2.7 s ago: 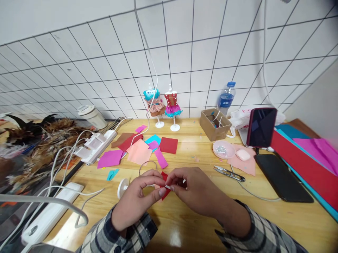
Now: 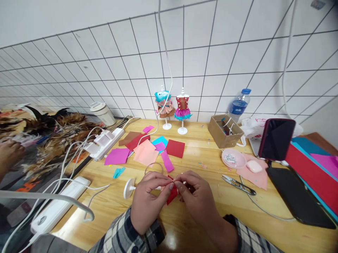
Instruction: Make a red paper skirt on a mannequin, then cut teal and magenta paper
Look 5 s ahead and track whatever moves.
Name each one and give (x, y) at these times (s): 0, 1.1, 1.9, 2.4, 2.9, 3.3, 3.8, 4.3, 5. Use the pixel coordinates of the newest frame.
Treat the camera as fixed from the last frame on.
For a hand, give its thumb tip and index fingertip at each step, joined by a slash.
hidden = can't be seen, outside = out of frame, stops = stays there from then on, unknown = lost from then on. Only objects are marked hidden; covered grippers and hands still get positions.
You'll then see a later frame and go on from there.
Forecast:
tiny pale pink paper strip: (174, 181) (166, 183) (168, 187) (163, 183) (167, 187) (175, 188) hidden hidden hidden
left hand: (172, 184)/(175, 187) (161, 184)/(163, 184) (163, 189)/(166, 188) (161, 187)/(164, 189) (164, 189)/(168, 191) (168, 190)/(172, 184) (174, 181)/(176, 174) (172, 176)/(172, 170) (181, 181)/(178, 177)
right hand: (177, 183)/(173, 185) (233, 120)/(228, 118) (232, 122)/(228, 119) (212, 139)/(208, 137) (170, 192)/(167, 185) (181, 187)/(178, 190) (189, 184)/(183, 178) (180, 181)/(179, 154) (183, 177)/(175, 155)

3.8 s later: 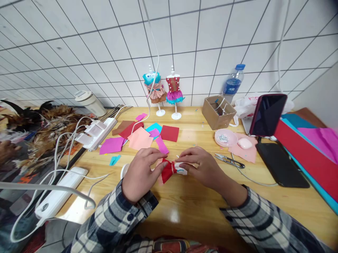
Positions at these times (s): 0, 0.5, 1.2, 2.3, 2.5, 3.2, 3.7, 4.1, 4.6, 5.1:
left hand: (166, 161)/(168, 156) (164, 157)/(165, 152) (174, 162)/(172, 159) (171, 158)/(171, 158) stops
right hand: (181, 163)/(175, 158) (174, 162)/(172, 137) (176, 159)/(168, 138) (175, 157)/(172, 157) (174, 157)/(172, 157) (176, 157)/(172, 158) (175, 158)/(171, 158) (174, 159)/(169, 159) (174, 157)/(173, 158) (172, 157)/(171, 154)

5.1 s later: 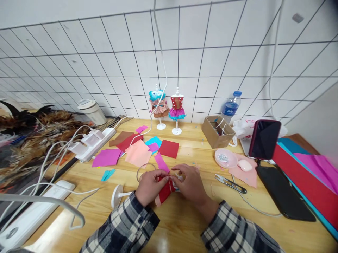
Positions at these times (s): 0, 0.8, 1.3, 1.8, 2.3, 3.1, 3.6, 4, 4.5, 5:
white mannequin with red pleated paper skirt: (166, 190) (166, 190) (179, 199) (168, 168) (170, 167) (169, 167) (170, 170) (171, 177) (175, 174) (170, 163)
left hand: (169, 177)/(170, 178) (168, 182)/(170, 176) (166, 227)/(173, 215) (164, 184)/(168, 185) (164, 183)/(167, 189) (169, 185)/(168, 186) (172, 188)/(170, 191) (177, 197)/(172, 217) (167, 202)/(172, 205) (168, 186)/(167, 204)
right hand: (172, 176)/(171, 172) (176, 188)/(172, 171) (194, 184)/(188, 194) (184, 160)/(177, 153) (181, 157)/(179, 145) (180, 161)/(184, 147) (180, 160)/(185, 147) (179, 168)/(188, 144) (183, 171)/(179, 140) (180, 167)/(184, 136)

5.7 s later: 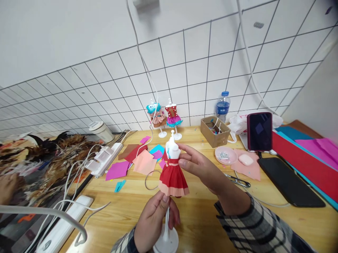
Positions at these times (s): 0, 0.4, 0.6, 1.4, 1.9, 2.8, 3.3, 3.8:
white mannequin with red pleated paper skirt: (173, 174) (174, 172) (153, 158) (166, 161) (175, 169) (168, 163) (138, 170) (150, 171)
left hand: (170, 194)/(176, 213) (177, 194)/(179, 197) (164, 178)/(170, 180) (170, 186)/(175, 182) (175, 193)/(179, 196) (171, 191)/(174, 197) (158, 189)/(158, 189) (163, 187)/(163, 197)
right hand: (177, 161)/(173, 146) (175, 162)/(178, 147) (181, 161)/(182, 141) (183, 180)/(171, 174) (178, 173)/(171, 174) (172, 186)/(165, 183) (156, 198)/(153, 184) (165, 181)/(168, 186)

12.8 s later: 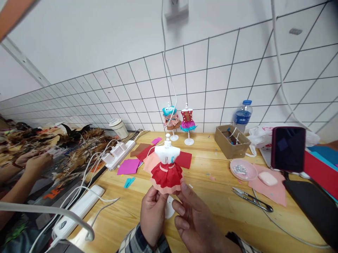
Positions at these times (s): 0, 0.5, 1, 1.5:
white mannequin with red pleated paper skirt: (167, 173) (168, 176) (166, 178) (158, 172)
right hand: (184, 183)/(179, 186) (176, 191)/(176, 190) (180, 187)/(180, 188) (184, 183)/(181, 182)

